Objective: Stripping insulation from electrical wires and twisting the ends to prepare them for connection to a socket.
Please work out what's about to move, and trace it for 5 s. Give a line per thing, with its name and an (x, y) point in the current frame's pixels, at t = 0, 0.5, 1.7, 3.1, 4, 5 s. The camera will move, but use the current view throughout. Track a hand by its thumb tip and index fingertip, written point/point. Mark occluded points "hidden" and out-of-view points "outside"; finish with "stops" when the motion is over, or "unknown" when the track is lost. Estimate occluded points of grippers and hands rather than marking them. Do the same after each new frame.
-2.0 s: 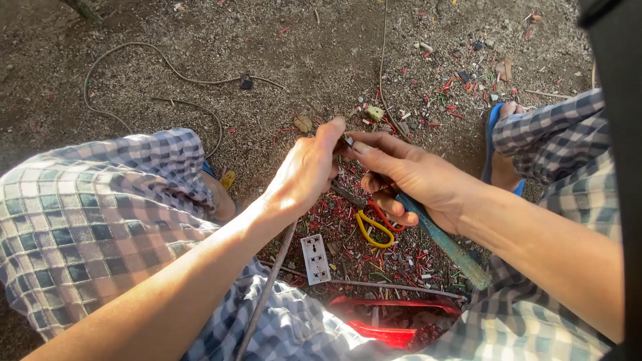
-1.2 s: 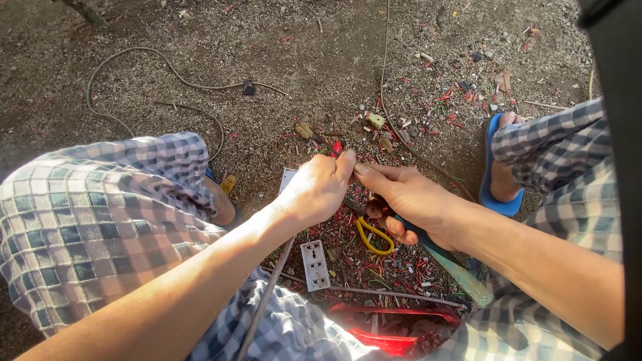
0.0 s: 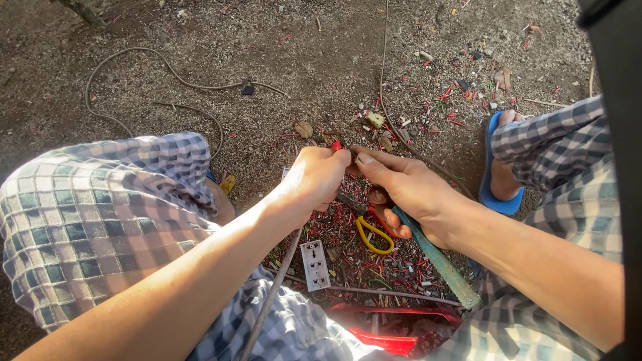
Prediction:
knife with blue handle: (400, 213) (429, 187) (409, 206) (408, 215) (408, 210) (413, 189)
grey electrical cable: (286, 263) (287, 263) (301, 259) (318, 254) (351, 264) (316, 261)
left hand: (343, 156)/(351, 172) (343, 158)/(352, 174) (365, 157)/(366, 180) (375, 159)/(389, 162) (365, 148)/(379, 153) (352, 146)/(365, 152)
right hand: (363, 158)/(356, 152) (398, 120)/(392, 144) (374, 166)/(386, 170) (376, 171)/(373, 165) (368, 167)/(378, 168) (407, 117)/(380, 145)

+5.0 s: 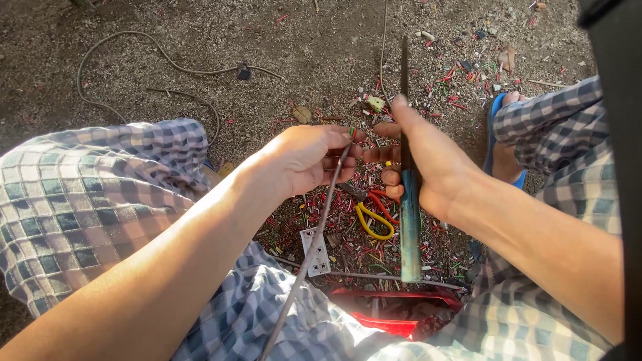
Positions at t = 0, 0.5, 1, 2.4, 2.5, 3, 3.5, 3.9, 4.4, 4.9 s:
knife with blue handle: (409, 175) (404, 192) (401, 198) (399, 195) (399, 196) (400, 197) (432, 169) (420, 171) (407, 187) (406, 188)
grey electrical cable: (311, 250) (277, 246) (267, 246) (269, 246) (269, 247) (261, 246) (260, 248) (265, 246) (261, 245) (259, 247)
left hand: (346, 132)/(360, 138) (342, 130)/(346, 138) (336, 137)/(343, 149) (336, 121)/(335, 162) (338, 122)/(334, 163) (338, 128)/(327, 171) (322, 123)/(334, 143) (333, 132)/(342, 133) (329, 138)/(339, 141) (330, 142)/(330, 142)
right hand: (402, 100)/(375, 130) (367, 141)/(348, 140) (360, 155)/(340, 140) (357, 151)/(351, 146) (358, 152)/(350, 146) (358, 155)/(352, 151) (405, 101)/(411, 105) (378, 112)/(375, 113) (361, 143)/(345, 128) (362, 145)/(347, 131)

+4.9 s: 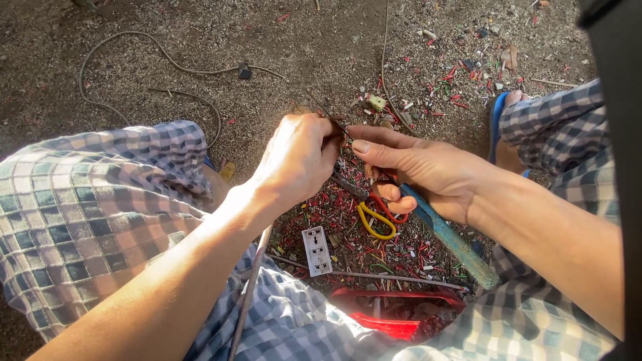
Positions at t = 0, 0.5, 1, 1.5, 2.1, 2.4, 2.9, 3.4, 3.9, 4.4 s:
grey electrical cable: (260, 252) (264, 251) (264, 254) (255, 266) (275, 246) (281, 248) (281, 244) (279, 242) (266, 248) (270, 250)
left hand: (332, 145)/(331, 145) (336, 148)/(336, 149) (337, 149)/(337, 150) (333, 153)/(335, 150) (337, 139)/(342, 143) (331, 127)/(345, 141) (331, 127)/(329, 143) (326, 124)/(333, 135) (327, 130)/(340, 142) (330, 133)/(344, 144)
right hand: (364, 148)/(348, 134) (363, 147)/(349, 130) (360, 146)/(353, 124) (357, 152)/(349, 136) (360, 131)/(355, 140) (364, 134)/(352, 132) (367, 138)/(337, 122) (370, 140)/(350, 138) (365, 143)/(344, 126) (365, 144)/(351, 131)

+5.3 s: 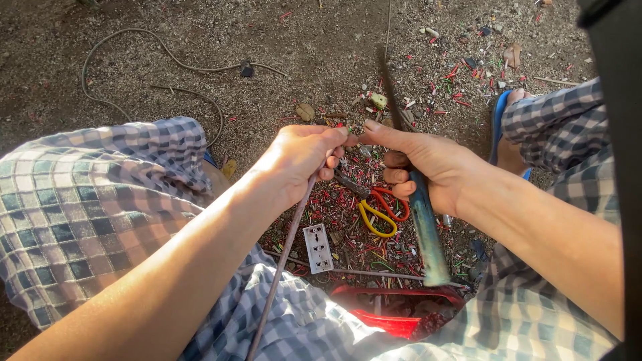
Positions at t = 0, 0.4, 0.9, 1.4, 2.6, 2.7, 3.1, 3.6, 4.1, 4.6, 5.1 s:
knife with blue handle: (416, 179) (414, 181) (412, 181) (410, 182) (399, 186) (401, 185) (400, 188) (400, 192) stops
grey electrical cable: (287, 247) (285, 247) (295, 245) (302, 244) (286, 246) (286, 246) (295, 245) (305, 242) stops
left hand: (341, 131)/(350, 139) (352, 143)/(357, 150) (354, 133)/(357, 145) (353, 126)/(353, 140) (339, 123)/(338, 137) (338, 127)/(340, 136) (335, 138)/(336, 143) (341, 145)/(336, 154) (340, 146)/(333, 155) (342, 153)/(337, 161) (341, 150)/(332, 158)
right hand: (373, 127)/(365, 142) (370, 137)/(384, 148) (367, 131)/(390, 141) (371, 130)/(377, 134) (368, 137)/(353, 127) (369, 136)/(356, 117) (364, 139)/(355, 132) (355, 146)/(351, 141) (350, 151)/(348, 145) (352, 157)/(350, 149) (354, 150)/(349, 146)

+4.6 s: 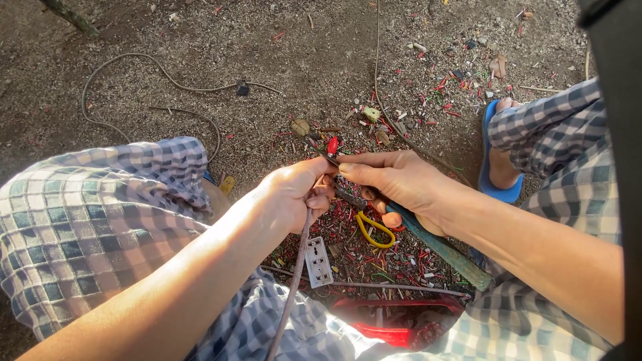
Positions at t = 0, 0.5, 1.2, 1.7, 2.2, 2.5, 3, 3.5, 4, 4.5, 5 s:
knife with blue handle: (393, 207) (393, 206) (397, 208) (423, 183) (421, 200) (415, 199) (411, 196) (417, 186) (409, 175) (418, 167) (418, 191)
grey electrical cable: (301, 256) (302, 256) (297, 257) (286, 262) (305, 258) (308, 259) (307, 260) (294, 270) (299, 259) (300, 257) (315, 263)
left hand: (337, 164)/(332, 172) (336, 161)/(327, 169) (336, 166)/(330, 172) (320, 181)/(317, 184) (346, 173)/(339, 173) (347, 170)/(351, 172) (356, 170)/(352, 167) (353, 166)/(356, 165) (353, 137)/(354, 144) (361, 136)/(356, 141) (368, 169)/(363, 166)
right hand: (345, 169)/(344, 161) (347, 162)/(343, 157) (347, 170)/(344, 164) (379, 131)/(385, 119) (376, 154)/(383, 155) (374, 162)/(372, 162) (367, 163)/(371, 174) (376, 149)/(385, 154) (370, 135)/(373, 146) (375, 128)/(378, 141) (379, 160)/(382, 158)

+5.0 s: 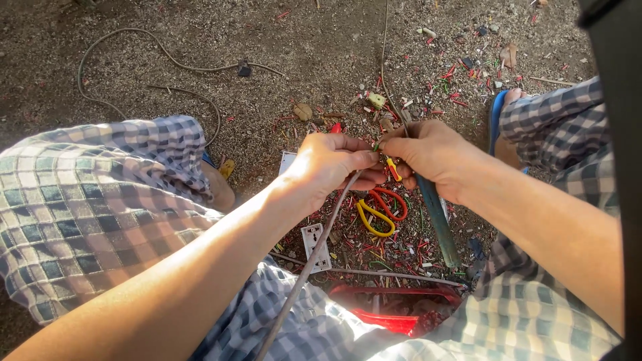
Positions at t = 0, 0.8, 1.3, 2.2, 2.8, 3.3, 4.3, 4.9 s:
knife with blue handle: (423, 182) (414, 170) (412, 173) (409, 173) (417, 168) (411, 177) (410, 167) (401, 183)
grey electrical cable: (316, 251) (323, 245) (320, 245) (310, 247) (307, 248) (306, 247) (298, 242) (289, 244)
left hand: (373, 157)/(368, 154) (364, 134)/(364, 134) (360, 134)/(361, 138) (355, 142)/(359, 148) (365, 149)/(367, 153) (351, 138)/(354, 142) (345, 139)/(349, 140) (345, 142)/(350, 141)
right hand: (385, 149)/(388, 147) (376, 140)/(384, 147) (372, 145)/(379, 151) (372, 139)/(374, 143) (374, 138)/(382, 146) (371, 140)/(370, 151) (400, 96)/(368, 137) (364, 146)/(350, 138)

